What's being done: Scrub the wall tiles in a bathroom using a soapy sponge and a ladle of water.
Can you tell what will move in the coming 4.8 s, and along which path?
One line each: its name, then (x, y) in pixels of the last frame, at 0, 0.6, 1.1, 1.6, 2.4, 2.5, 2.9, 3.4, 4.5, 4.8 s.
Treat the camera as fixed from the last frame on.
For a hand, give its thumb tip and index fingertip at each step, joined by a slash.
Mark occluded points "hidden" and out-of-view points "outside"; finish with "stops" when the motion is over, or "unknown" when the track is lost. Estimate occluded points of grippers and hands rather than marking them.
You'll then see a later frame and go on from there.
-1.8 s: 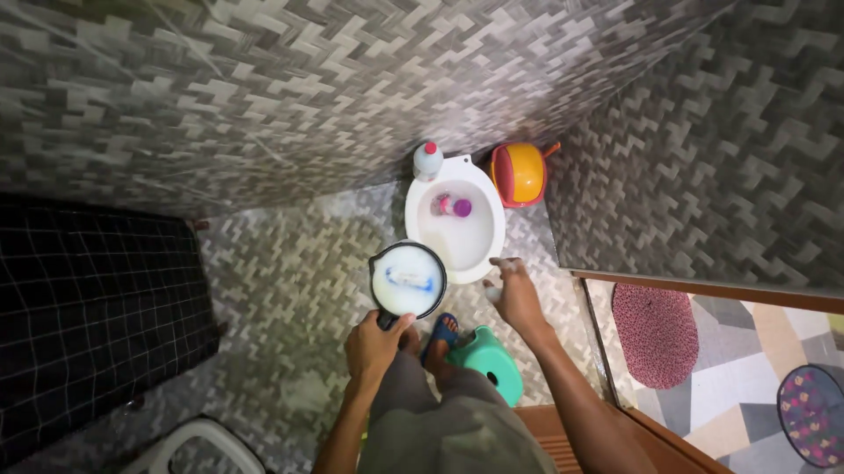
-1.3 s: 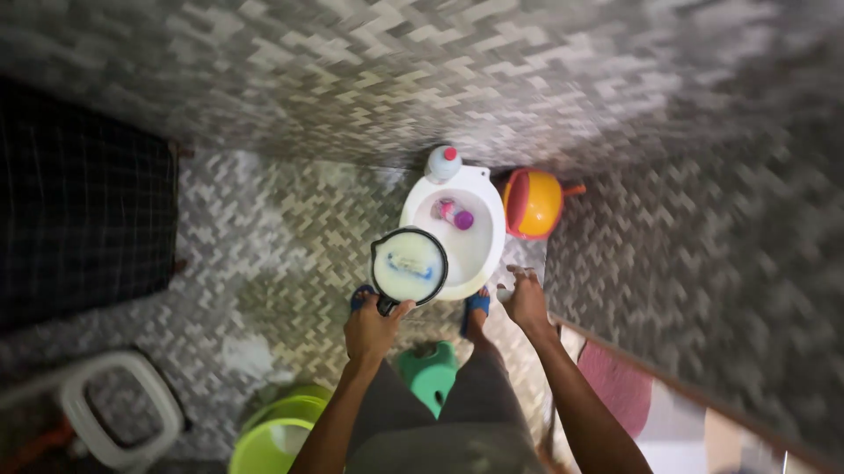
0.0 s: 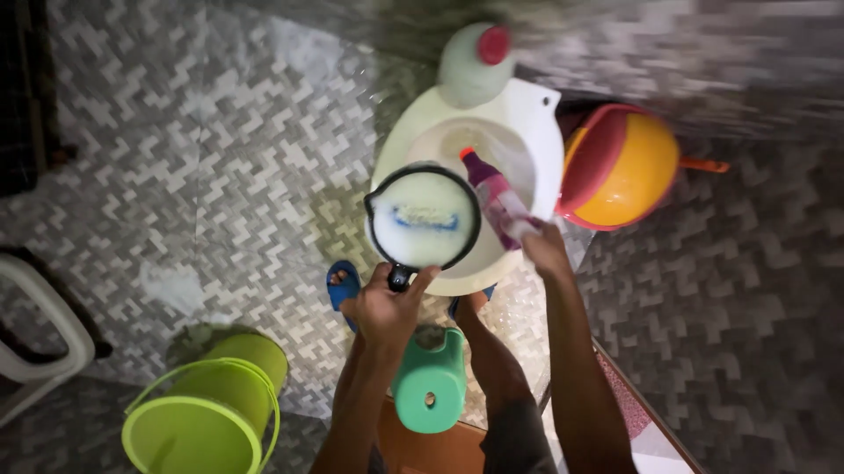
black water ladle: (423, 219) (451, 212) (472, 213) (499, 227) (501, 241) (504, 245) (515, 260) (462, 231) (456, 243) (469, 294)
blue and white scrub brush: (425, 217) (454, 211) (475, 212) (501, 227) (504, 241) (507, 245) (514, 258) (463, 231) hidden hidden
purple bottle with red cap: (498, 198) (528, 137) (568, 131) (590, 101) stops
yellow and red trash bin: (617, 167) (617, 167) (617, 167) (617, 167) (573, 150) (569, 161) (565, 128) stops
black-handled scissors: hidden hidden hidden hidden (513, 114) (513, 114) hidden hidden hidden (494, 223)
left hand: (435, 269)/(413, 268) (471, 266)/(452, 267) (491, 263)/(474, 269) (512, 273)/(492, 281) (514, 283)/(503, 289) (515, 281)/(504, 288) (522, 295)/(504, 296) (456, 264)/(430, 261) (450, 271)/(422, 245) (463, 331)/(433, 319)
right hand: (509, 228)/(512, 220) (528, 160)/(517, 143) (510, 144)/(547, 116) (545, 247)/(553, 231) (554, 203)/(556, 198) (556, 212)/(560, 202) (534, 242)/(527, 228) (448, 166)/(446, 155) (463, 190)/(467, 190) (499, 243)/(509, 256)

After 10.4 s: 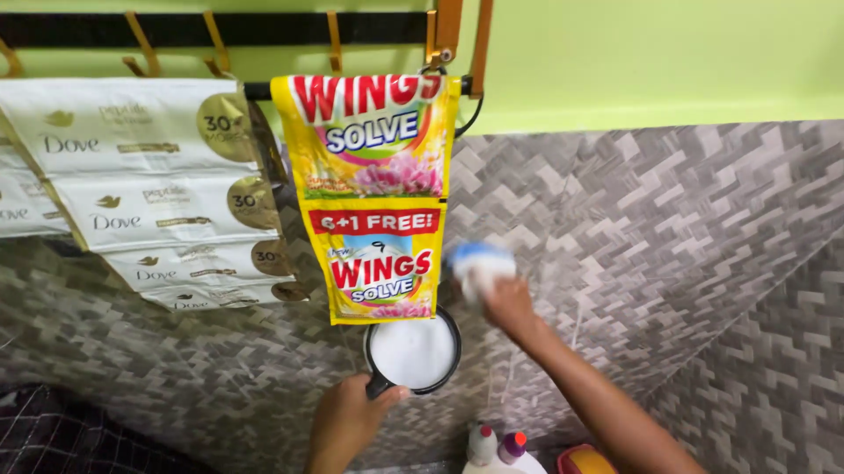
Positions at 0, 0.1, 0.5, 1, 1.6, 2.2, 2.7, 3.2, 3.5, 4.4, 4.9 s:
black water ladle: (413, 350) (408, 353) (379, 359) (336, 388) (279, 412) (239, 429) (350, 408) (437, 378) (489, 339) (523, 277) (622, 293)
blue and white scrub brush: (481, 266) (495, 267) (471, 289) (445, 330) (394, 323) (390, 297) (446, 349) (435, 372) (605, 153) (600, 187) (660, 203)
left hand: (409, 390)/(388, 395) (404, 391)/(374, 406) (376, 401)/(346, 415) (335, 433)/(305, 454) (281, 467)/outside outside (345, 458)/(316, 469) (441, 426)/(406, 429) (486, 387)/(447, 389) (520, 317)/(472, 308) (634, 333)/(577, 337)
right hand: (491, 287)/(485, 261) (505, 271)/(509, 250) (471, 312)/(457, 292) (445, 337)/(440, 327) (399, 349)/(391, 335) (405, 320)/(397, 294) (435, 355)/(452, 343) (450, 393)/(446, 364) (570, 167)/(579, 157) (603, 177)/(619, 172) (641, 217)/(651, 192)

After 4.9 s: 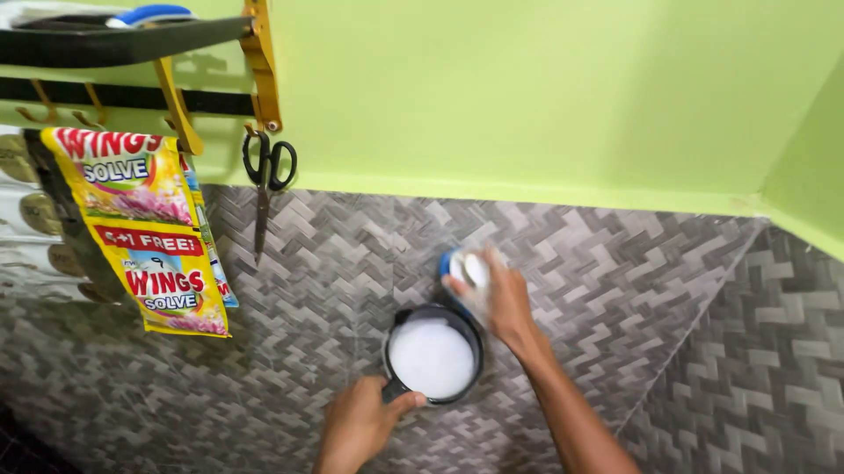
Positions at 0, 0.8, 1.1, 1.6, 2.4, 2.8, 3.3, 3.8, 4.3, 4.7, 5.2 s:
black water ladle: (433, 355) (559, 330) (489, 325) (367, 313) (507, 307) (448, 299) (347, 316) (488, 304) (524, 325) (524, 364) (566, 355)
blue and white scrub brush: (464, 273) (722, 199) (564, 186) (365, 168) (690, 188) (517, 181) (373, 177) (625, 189) (622, 240) (537, 331) (687, 213)
left hand: (426, 395)/(386, 394) (550, 368)/(500, 366) (480, 367)/(440, 365) (364, 359)/(332, 360) (493, 345)/(452, 346) (437, 345)/(396, 352) (340, 359)/(303, 375) (472, 344)/(434, 343) (516, 368)/(462, 349) (519, 402)/(473, 396) (559, 400)/(517, 398)
right hand: (441, 283)/(462, 261) (701, 186)/(729, 185) (548, 181)/(575, 178) (352, 170)/(377, 168) (669, 182)/(702, 178) (504, 173)/(534, 173) (347, 179)/(377, 172) (608, 182)/(640, 185) (607, 237)/(636, 243) (531, 355)/(538, 327) (729, 215)/(689, 225)

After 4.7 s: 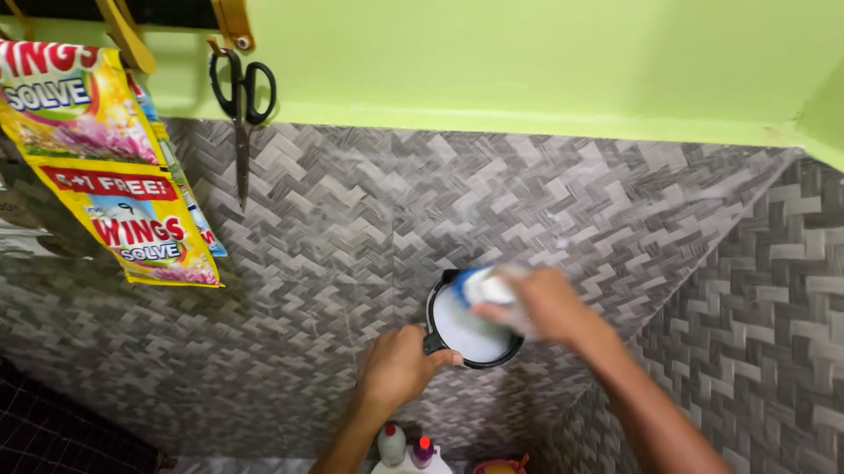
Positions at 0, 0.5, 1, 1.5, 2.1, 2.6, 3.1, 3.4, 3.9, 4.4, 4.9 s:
black water ladle: (471, 323) (513, 311) (535, 319) (525, 299) (525, 301) (464, 316) (440, 311) (430, 314) (397, 313) (384, 311) (415, 302)
blue and white scrub brush: (485, 288) (639, 162) (681, 235) (758, 158) (683, 179) (630, 140) (578, 171) (505, 290) (498, 199) (512, 135) (559, 184)
left hand: (463, 360)/(421, 355) (502, 356)/(465, 354) (524, 359)/(480, 366) (514, 340)/(478, 339) (510, 345)/(472, 334) (454, 361)/(404, 352) (430, 354)/(395, 359) (425, 355)/(387, 364) (394, 359)/(362, 368) (382, 355)/(349, 365) (410, 347)/(378, 358)
right hand: (479, 313)/(487, 285) (680, 163)/(642, 173) (677, 225)/(687, 243) (729, 162)/(758, 177) (667, 173)/(692, 183) (603, 147)/(635, 147) (552, 179)/(577, 195) (501, 306)/(496, 298) (497, 224)/(497, 203) (489, 146)/(517, 139) (549, 197)/(565, 203)

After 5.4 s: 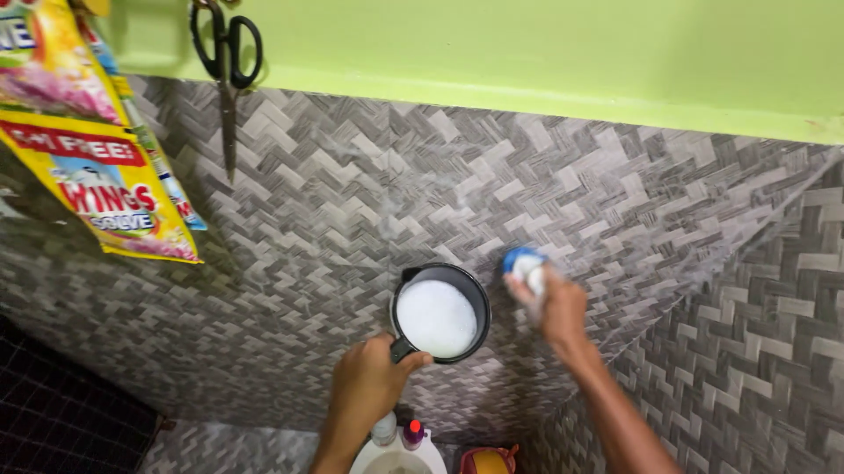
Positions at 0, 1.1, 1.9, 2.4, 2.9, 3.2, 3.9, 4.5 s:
black water ladle: (439, 313) (321, 334) (339, 308) (342, 299) (325, 298) (288, 321) (260, 331) (244, 340)
blue and white scrub brush: (526, 271) (420, 272) (492, 191) (456, 258) (428, 260) (414, 91) (377, 113) (381, 104)
left hand: (433, 356)/(399, 356) (318, 379)/(295, 386) (329, 352)/(302, 361) (333, 341)/(305, 345) (319, 343)/(293, 350) (285, 370)/(258, 394) (259, 377)/(232, 390) (244, 389)/(217, 404)
right hand: (516, 281)/(531, 277) (424, 291)/(408, 277) (495, 213)/(495, 208) (464, 279)/(453, 262) (434, 269)/(421, 254) (394, 120)/(418, 113) (371, 139)/(377, 122) (376, 131)/(384, 128)

